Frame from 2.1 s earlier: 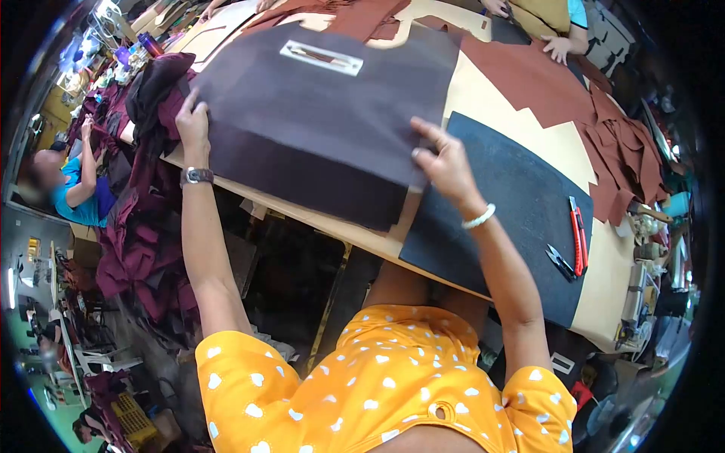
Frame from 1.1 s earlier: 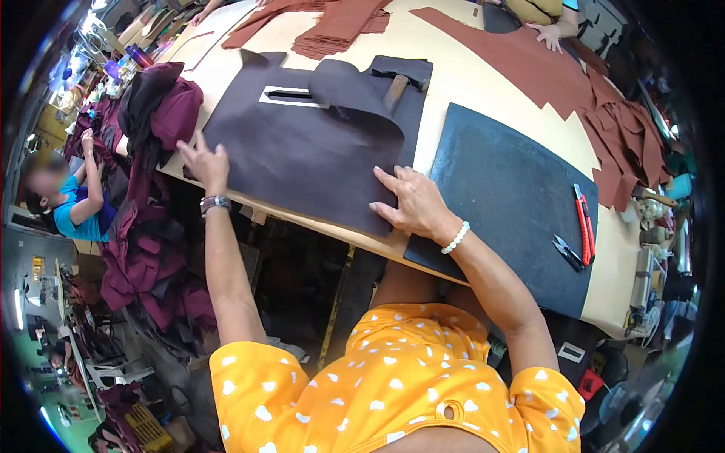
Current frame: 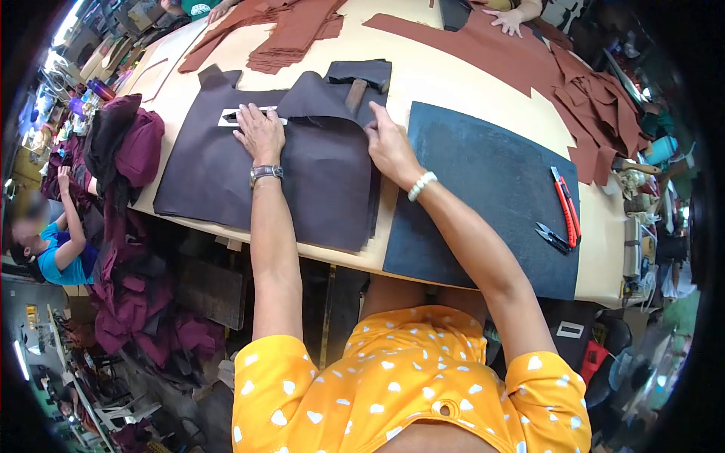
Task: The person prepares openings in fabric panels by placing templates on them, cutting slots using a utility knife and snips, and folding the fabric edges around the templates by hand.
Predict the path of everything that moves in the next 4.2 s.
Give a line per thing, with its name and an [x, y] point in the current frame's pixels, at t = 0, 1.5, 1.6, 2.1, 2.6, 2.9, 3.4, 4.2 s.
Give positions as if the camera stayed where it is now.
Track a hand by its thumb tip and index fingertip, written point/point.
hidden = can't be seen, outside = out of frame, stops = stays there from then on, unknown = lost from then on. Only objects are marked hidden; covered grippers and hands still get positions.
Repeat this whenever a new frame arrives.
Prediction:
dark brown fabric panel with white slot template: hidden hidden hidden [552, 385] [552, 385] [546, 381] [552, 393] [494, 291]
hammer with wooden handle: [355, 100] [361, 105] [362, 104] [365, 112] stops
left hand: [271, 111]/[250, 105] [282, 100]/[252, 103] [283, 103]/[251, 103] [281, 100]/[252, 92] [333, 170]/[316, 146] [332, 175]/[316, 152] [337, 178]/[318, 153] [427, 236]/[461, 219]
right hand: [370, 130]/[373, 105] [349, 114]/[368, 89] [346, 114]/[369, 91] [395, 334]/[407, 329] [552, 362]/[557, 355] [547, 361]/[551, 351] [592, 390]/[591, 392] [513, 303]/[518, 298]

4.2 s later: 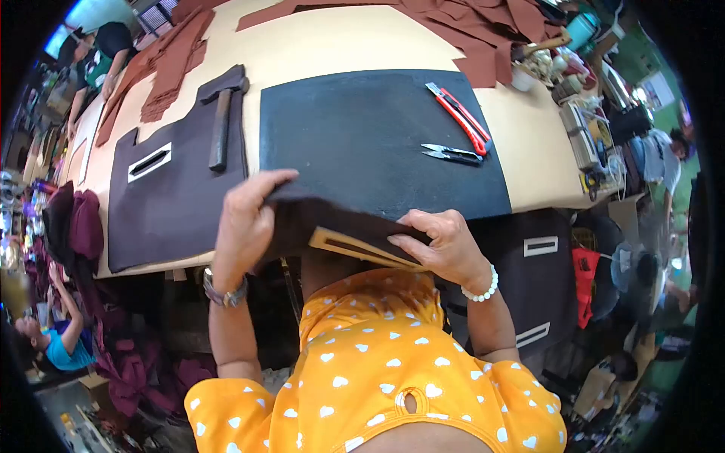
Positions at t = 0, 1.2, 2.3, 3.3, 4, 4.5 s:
dark brown fabric panel with white slot template: [346, 232] [337, 162] [366, 170] [325, 174] stops
red utility knife: [459, 117] [459, 117] [459, 117] [369, 141] [360, 140] [348, 124]
black thread snips: [453, 154] [448, 153] [472, 175] stops
left hand: [261, 205]/[288, 176] [433, 228]/[442, 183] [429, 228]/[419, 195] [325, 123]/[303, 85] [319, 127]/[308, 81] [320, 128]/[307, 81]
right hand: [395, 239]/[402, 231] [469, 147]/[469, 134] [481, 184]/[485, 181] [387, 156]/[373, 129] [382, 154]/[364, 129] [366, 132]/[348, 118]

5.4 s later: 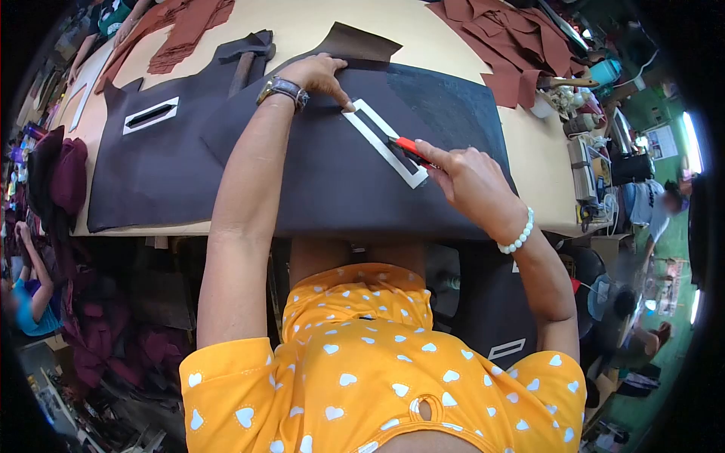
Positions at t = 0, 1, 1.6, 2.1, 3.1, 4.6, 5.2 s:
dark brown fabric panel with white slot template: [362, 156] [374, 156] [372, 159] [370, 168] [381, 173] [391, 188] [398, 200]
red utility knife: [417, 151] [475, 106] [482, 123] stops
black thread snips: [493, 189] [493, 189] [491, 175] [391, 138] [419, 170] [410, 203] [421, 219]
left hand: [348, 112]/[342, 63] [264, 126]/[261, 115] [256, 119]/[248, 120] [303, 153]/[288, 159] [375, 140]/[365, 137] [384, 151]/[382, 155] [397, 178]/[393, 171]
right hand: [435, 169]/[419, 144] [487, 114]/[490, 117] [486, 184]/[492, 175] [389, 121]/[374, 128] [427, 152]/[407, 151] [421, 196]/[412, 206] [431, 201]/[424, 211]

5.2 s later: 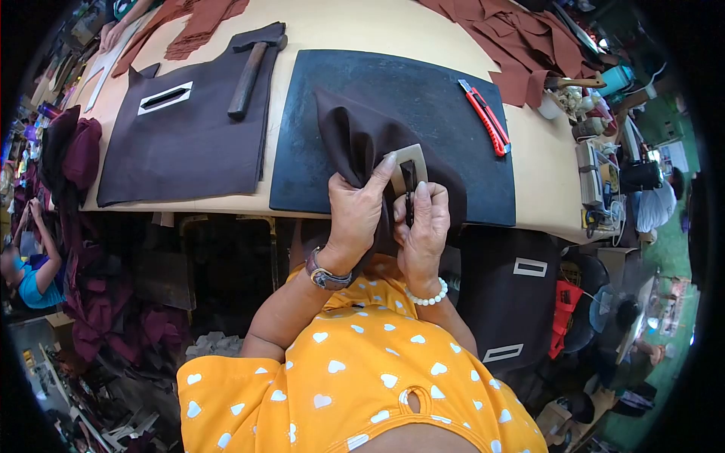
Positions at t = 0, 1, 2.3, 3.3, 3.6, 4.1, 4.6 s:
dark brown fabric panel with white slot template: [385, 176] [396, 170] [362, 224] [388, 144] [382, 145] [380, 165] [379, 168]
black thread snips: [410, 198] [430, 192] [476, 227] [428, 188] [427, 188] [425, 193] [424, 197]
left hand: [391, 160]/[388, 153] [413, 164]/[409, 159] [381, 229]/[391, 205] [399, 128]/[394, 122] [399, 143]/[396, 133] [399, 158]/[401, 155] [401, 161]/[404, 161]
right hand: [424, 184]/[418, 194] [432, 183]/[433, 171] [451, 232]/[450, 214] [430, 182]/[418, 175] [434, 174]/[424, 179] [432, 178]/[425, 182] [424, 180]/[426, 184]

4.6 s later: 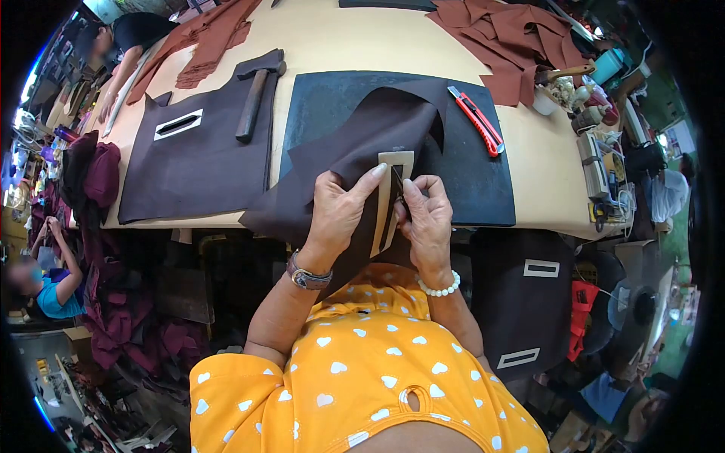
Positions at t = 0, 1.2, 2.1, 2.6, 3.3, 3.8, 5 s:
dark brown fabric panel with white slot template: [362, 176] [351, 161] [359, 161] [365, 175] [340, 151] [345, 172] [384, 189]
black thread snips: [403, 198] [386, 196] [452, 187] [480, 183] stops
left hand: [381, 168]/[386, 167] [360, 168]/[361, 159] [373, 164]/[370, 151] [377, 175]/[381, 169] [338, 127]/[341, 123] [270, 153]/[228, 128] [376, 201]/[378, 193]
right hand: [407, 183]/[412, 188] [392, 179]/[390, 186] [433, 168]/[442, 153] [386, 165]/[392, 163] [380, 198]/[386, 177] [422, 190]/[409, 163] [431, 213]/[430, 198]

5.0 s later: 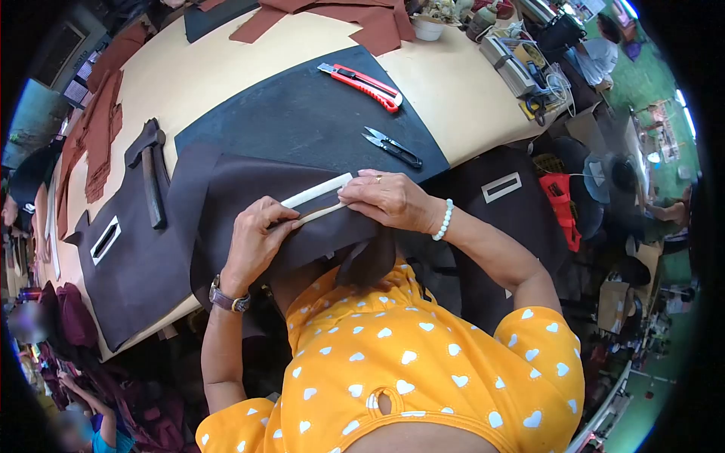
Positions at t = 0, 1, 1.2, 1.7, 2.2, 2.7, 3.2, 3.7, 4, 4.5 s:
dark brown fabric panel with white slot template: [294, 210] [262, 225] [261, 232] [257, 231] [235, 234] [234, 253] [228, 251] [163, 91] [280, 141] [298, 178]
left hand: [295, 224]/[293, 215] [266, 240]/[256, 233] [256, 246]/[241, 240] [254, 249]/[238, 245] [254, 252]/[241, 248] [287, 269]/[276, 274] [273, 277]/[276, 265] [132, 237]/[126, 224] [234, 203]/[237, 189] [268, 142]/[262, 147]
right hand: [352, 207]/[344, 194] [278, 220]/[267, 178] [278, 220]/[270, 173] [239, 207]/[228, 159] [163, 219]/[154, 205] [177, 247]/[158, 217] [144, 208]/[146, 199] [293, 4]/outside [412, 114]/[406, 102] [457, 138]/[452, 136]

